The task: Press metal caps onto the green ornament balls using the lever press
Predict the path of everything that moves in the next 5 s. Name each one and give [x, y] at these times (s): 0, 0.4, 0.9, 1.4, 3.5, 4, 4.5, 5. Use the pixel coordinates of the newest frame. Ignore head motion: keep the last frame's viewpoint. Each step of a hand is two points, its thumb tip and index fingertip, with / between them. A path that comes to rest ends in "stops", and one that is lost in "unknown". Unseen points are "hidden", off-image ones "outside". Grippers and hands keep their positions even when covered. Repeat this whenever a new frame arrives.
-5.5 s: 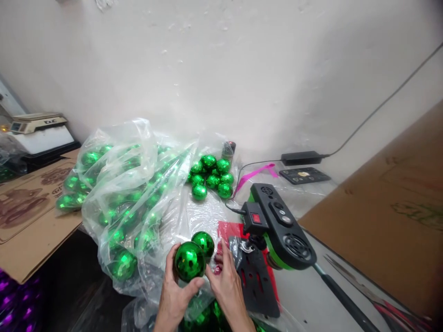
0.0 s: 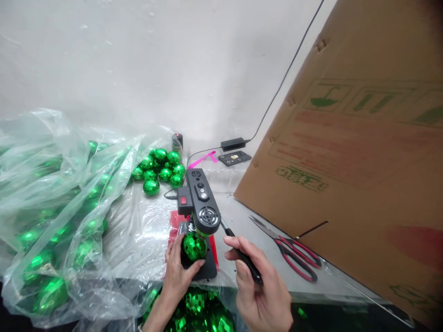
green faceted ornament ball: [151, 187] [151, 187] [151, 187] [151, 187] [151, 187] [151, 185] [167, 242] [195, 247]
black-handled press lever: [244, 258] [243, 263] [239, 265] [238, 266] hidden hidden [241, 252] [244, 260]
left hand: [197, 256]/[183, 235] [204, 261]/[191, 236] [205, 264]/[193, 237] [205, 264]/[194, 237] unknown
right hand: [234, 263]/[238, 238] [230, 253]/[219, 246] [236, 259]/[222, 270] [236, 257]/[227, 279] unknown

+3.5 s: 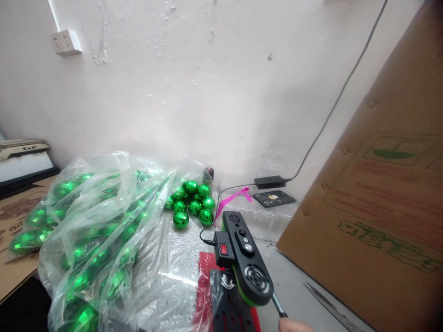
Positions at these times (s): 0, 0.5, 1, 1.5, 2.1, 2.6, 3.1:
green faceted ornament ball: [181, 219] [180, 217] [196, 293] [228, 312] [235, 319] stops

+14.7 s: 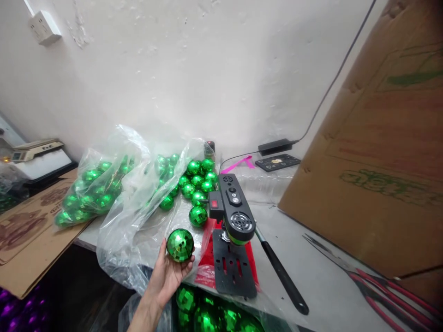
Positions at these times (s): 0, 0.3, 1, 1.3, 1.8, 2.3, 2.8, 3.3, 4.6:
green faceted ornament ball: [180, 245] [204, 250] [216, 254] [228, 260] [236, 265] [238, 268] stops
black-handled press lever: [282, 274] [288, 276] [293, 285] [296, 291] [299, 297] [293, 293] [291, 290] [294, 294] [280, 287]
left hand: [171, 234]/[186, 241] [199, 243]/[200, 238] [221, 255]/[208, 241] [235, 272]/[220, 242] [245, 280]/[229, 245] [244, 284]/[231, 248] [246, 285]/[231, 247] [244, 280]/[230, 246] [246, 284]/[232, 248]

